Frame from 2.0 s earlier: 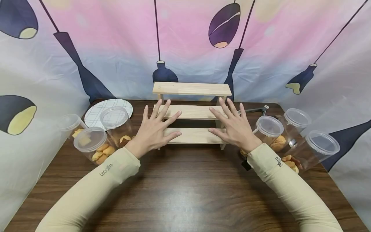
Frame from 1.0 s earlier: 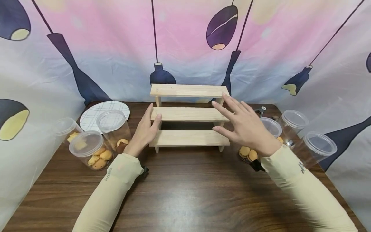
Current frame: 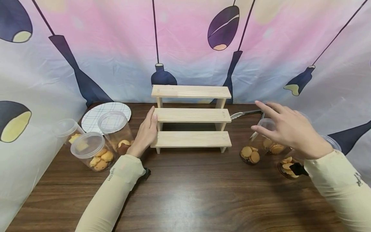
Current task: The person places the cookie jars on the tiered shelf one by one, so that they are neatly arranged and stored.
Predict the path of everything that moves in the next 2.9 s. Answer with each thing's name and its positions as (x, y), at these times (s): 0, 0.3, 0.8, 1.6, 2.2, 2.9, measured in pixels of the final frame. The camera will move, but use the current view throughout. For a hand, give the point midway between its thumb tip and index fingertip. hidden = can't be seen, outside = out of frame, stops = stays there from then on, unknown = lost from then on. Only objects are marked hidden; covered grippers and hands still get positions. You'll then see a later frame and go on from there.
tall clear jar of round cookies: (259, 142) (259, 142) (259, 142) (260, 142) (258, 140) (255, 108)
right hand: (250, 115) (256, 119) (256, 124) (255, 126) (255, 124) (254, 85)

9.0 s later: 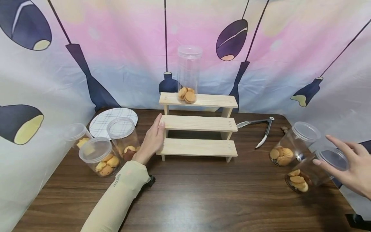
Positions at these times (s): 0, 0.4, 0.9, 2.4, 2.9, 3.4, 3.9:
clear jar of mixed light and chocolate cookies: (315, 171) (315, 171) (314, 171) (314, 163) (308, 138) (288, 105) (265, 78)
right hand: (320, 145) (318, 146) (315, 148) (316, 139) (313, 111) (293, 78) (264, 49)

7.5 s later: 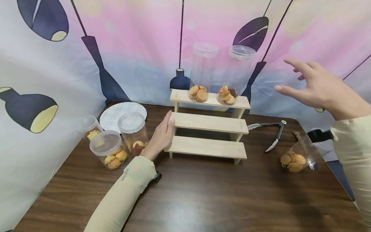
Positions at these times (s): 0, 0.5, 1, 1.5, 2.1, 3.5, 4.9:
clear jar of large golden cookies: (304, 152) (304, 152) (304, 152) (304, 152) (309, 151) (306, 146) (255, 104)
right hand: (280, 72) (316, 101) (323, 121) (315, 130) (311, 132) (308, 128) (252, 79)

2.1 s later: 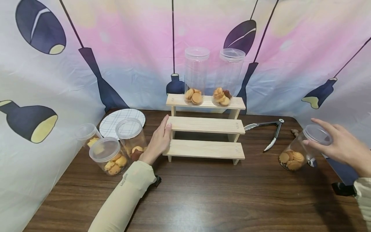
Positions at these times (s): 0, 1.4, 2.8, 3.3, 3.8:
clear jar of large golden cookies: (304, 148) (302, 143) (246, 104) (216, 104) (198, 104)
right hand: (306, 129) (302, 125) (242, 80) (207, 81) (188, 83)

